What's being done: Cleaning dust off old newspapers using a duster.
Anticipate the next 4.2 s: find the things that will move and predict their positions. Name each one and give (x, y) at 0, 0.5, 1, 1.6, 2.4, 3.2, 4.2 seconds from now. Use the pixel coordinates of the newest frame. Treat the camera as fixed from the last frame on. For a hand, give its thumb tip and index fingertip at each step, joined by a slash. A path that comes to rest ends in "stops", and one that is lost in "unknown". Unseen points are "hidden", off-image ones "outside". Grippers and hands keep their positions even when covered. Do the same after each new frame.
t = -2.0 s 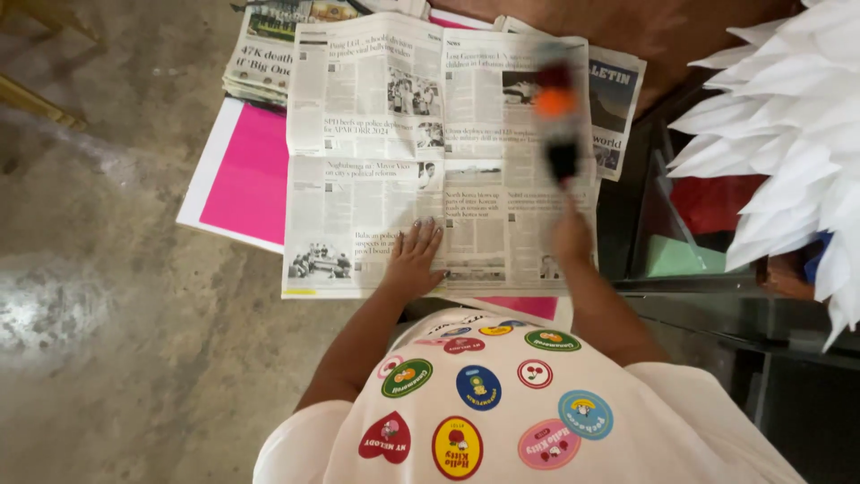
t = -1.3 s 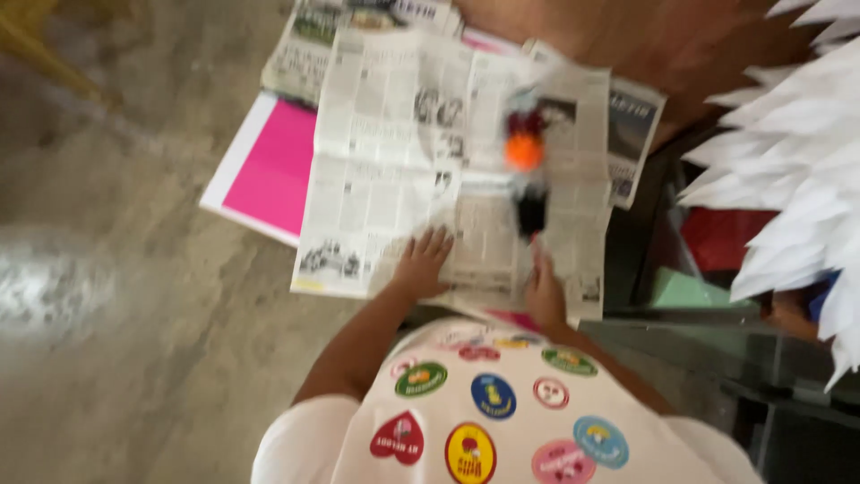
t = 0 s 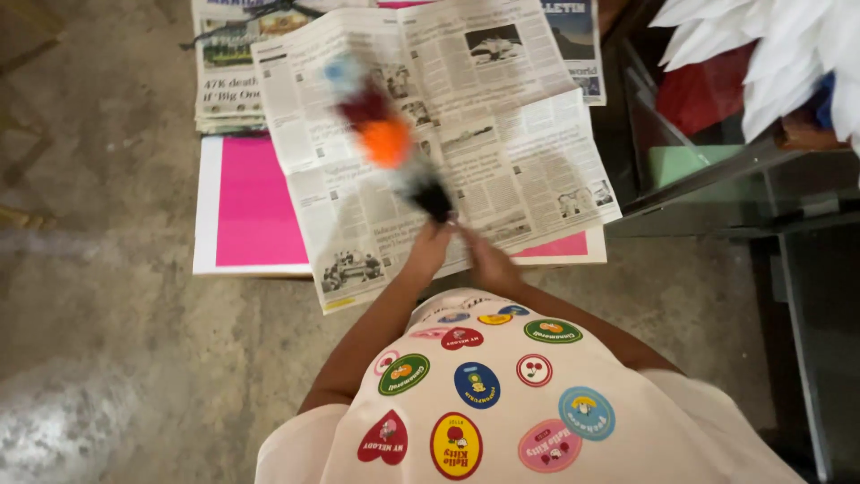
multicolored feather duster with red handle: (395, 157) (272, 193) (262, 195) (262, 195) (262, 195) (262, 195) (467, 212)
open newspaper: (434, 145) (452, 128) (440, 128) (429, 134) (444, 138) stops
left hand: (452, 222)/(448, 215) (287, 266)/(279, 266) (419, 245)/(406, 221) (442, 246)/(418, 215) (365, 261)/(359, 264) (342, 293)/(346, 307) (411, 317)/(404, 322)
right hand: (464, 270)/(462, 229) (610, 186)/(621, 175) (615, 176)/(625, 170) (598, 154)/(606, 152) (472, 195)/(460, 166) (458, 197)/(446, 173) (463, 193)/(461, 166)

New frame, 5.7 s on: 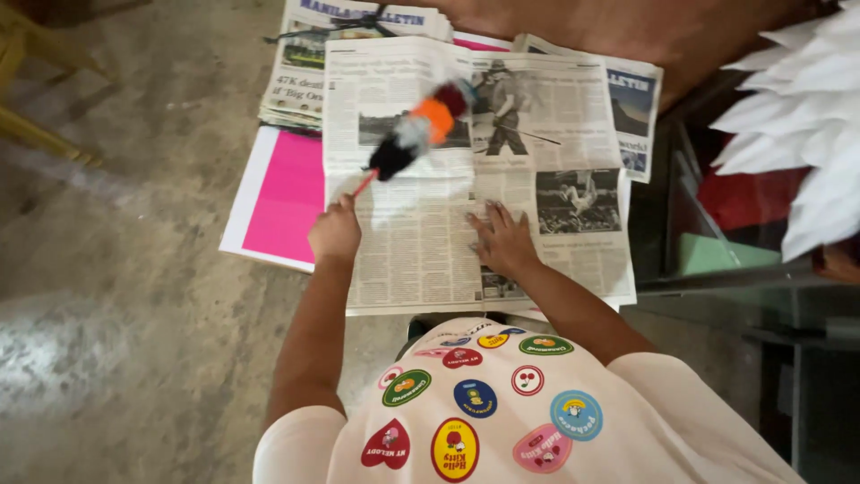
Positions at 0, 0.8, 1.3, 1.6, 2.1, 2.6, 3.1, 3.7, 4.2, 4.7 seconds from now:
multicolored feather duster with red handle: (421, 129) (398, 120) (445, 95) (516, 113) (495, 150) (493, 131) (543, 138) (500, 262) (558, 197) (331, 168)
left hand: (345, 213)/(340, 201) (337, 218)/(333, 217) (424, 240)/(424, 231) (481, 269)/(474, 246) (458, 287)/(460, 249) (459, 287)/(461, 248) (459, 285)/(461, 247) (456, 285)/(458, 247) (476, 287)/(460, 252) (355, 258)/(353, 249)
right hand: (478, 246)/(469, 218) (474, 245)/(467, 217) (469, 225)/(467, 212) (484, 225)/(481, 221) (537, 243)/(531, 219) (546, 219)/(536, 200) (567, 249)/(565, 242) (540, 369)/(544, 336) (574, 311)/(564, 280) (549, 247)/(560, 228)

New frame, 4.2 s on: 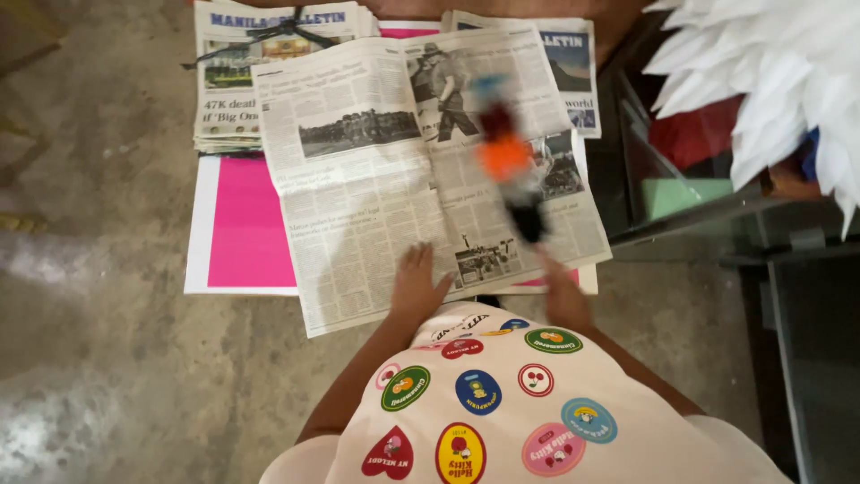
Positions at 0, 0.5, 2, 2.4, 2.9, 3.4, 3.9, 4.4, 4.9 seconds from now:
multicolored feather duster with red handle: (511, 172) (281, 191) (237, 220) (237, 220) (237, 220) (237, 220) (237, 220) (241, 217) (413, 219)
open newspaper: (430, 163) (430, 163) (432, 149) (426, 148) (425, 150) (426, 152) (429, 150) (421, 143) (421, 143)
left hand: (454, 278)/(430, 246) (329, 275)/(324, 267) (431, 271)/(418, 235) (435, 249)/(411, 214) (368, 245)/(356, 234) (305, 259)/(301, 265) (307, 264)/(304, 271) (277, 280)/(223, 291) (400, 320)/(377, 300)
right hand: (552, 280)/(536, 252) (517, 222)/(523, 201) (588, 187)/(597, 190) (478, 181)/(472, 174) (413, 240)/(401, 235) (458, 240)/(446, 212) (454, 240)/(439, 213) (453, 242)/(441, 212) (455, 239)/(445, 209)

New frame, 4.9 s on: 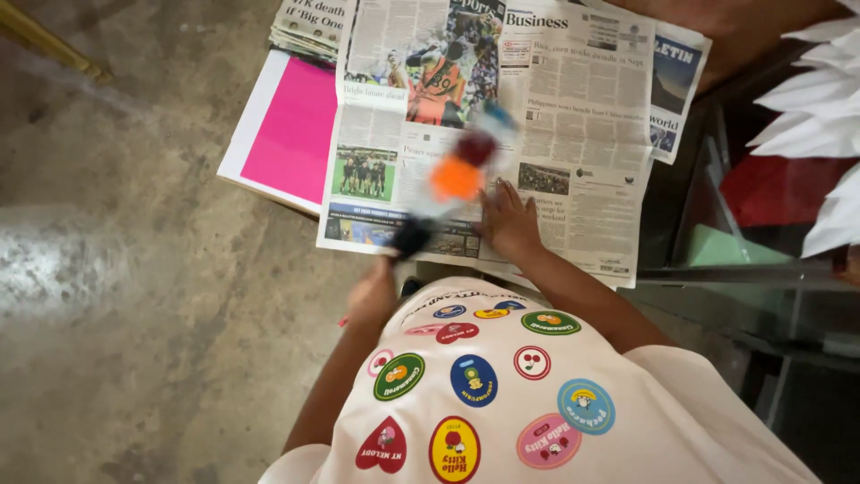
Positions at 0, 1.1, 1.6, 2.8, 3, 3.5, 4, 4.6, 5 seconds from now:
multicolored feather duster with red handle: (446, 191) (346, 139) (328, 92) (385, 18) (452, 37) (549, 46) (532, 68) (488, 133) (512, 168)
left hand: (398, 284)/(381, 257) (326, 238)/(317, 225) (299, 189)/(294, 177) (385, 141)/(389, 131) (447, 170)/(450, 163) (443, 214)/(443, 173) (444, 212)/(444, 171) (442, 209)/(440, 169) (439, 209)/(436, 169)
right hand: (479, 225)/(480, 192) (486, 222)/(479, 190) (480, 223)/(472, 192) (442, 192)/(445, 169) (452, 184)/(451, 166) (551, 175)/(555, 141) (544, 190)/(548, 152) (517, 251)/(520, 217) (520, 291)/(525, 266)

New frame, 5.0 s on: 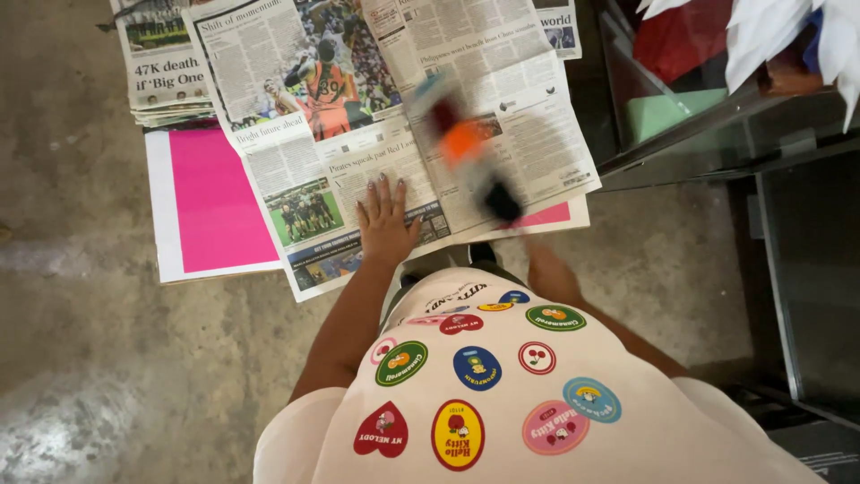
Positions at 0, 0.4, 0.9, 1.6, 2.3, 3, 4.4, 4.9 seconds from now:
multicolored feather duster with red handle: (470, 156) (590, 157) (344, 123) (244, 207) (224, 202) stops
open newspaper: (404, 116) (404, 116) (404, 116) (434, 117) (435, 115) (431, 117) (417, 123) (411, 130)
left hand: (420, 221)/(400, 185) (419, 224)/(402, 185) (430, 211)/(426, 204) (287, 279)/(256, 278) (355, 270)/(324, 258) (453, 252)/(432, 216) (333, 287)/(332, 293) (266, 296)/(217, 305)
right hand: (530, 262)/(524, 236) (603, 268)/(603, 234) (451, 232)/(436, 200) (610, 169)/(619, 160) (624, 155)/(622, 141) (565, 111)/(572, 110) (434, 193)/(420, 167) (436, 194)/(421, 165)

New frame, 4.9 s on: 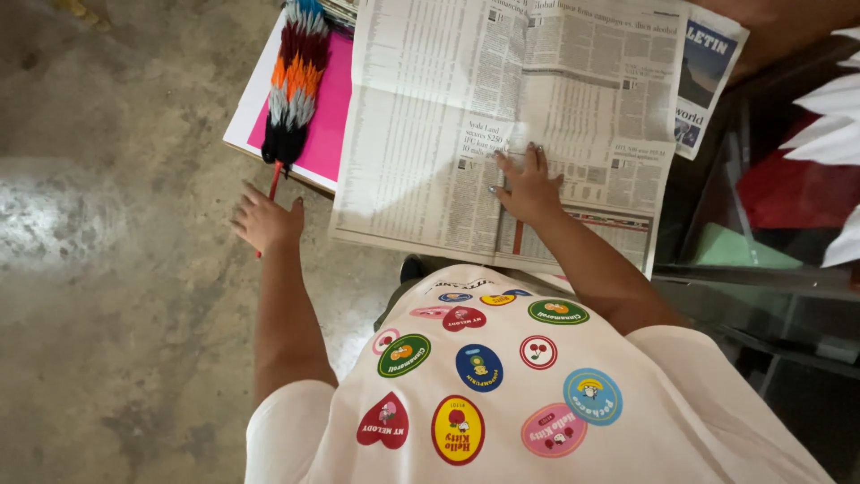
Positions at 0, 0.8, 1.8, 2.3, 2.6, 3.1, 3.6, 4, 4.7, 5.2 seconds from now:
multicolored feather duster with red handle: (293, 91) (453, 188) (380, 138) (360, 130) (435, 80) (486, 38) (442, 0) (529, 64) (641, 73) (611, 113)
left hand: (296, 204)/(248, 190) (387, 280)/(388, 265) (349, 255)/(343, 240) (311, 233)/(309, 219) (357, 180)/(357, 163) (387, 134)/(392, 114) (411, 129)/(409, 121) (485, 198)/(487, 180) (460, 222)/(447, 179) (456, 218)/(441, 177)
right hand: (496, 189)/(496, 156) (518, 173)/(517, 147) (528, 176)/(518, 145) (523, 190)/(514, 166) (522, 194)/(510, 168) (529, 193)/(517, 166) (527, 190)/(517, 165) (487, 185)/(487, 178) (621, 189)/(630, 153) (603, 226)/(611, 205)

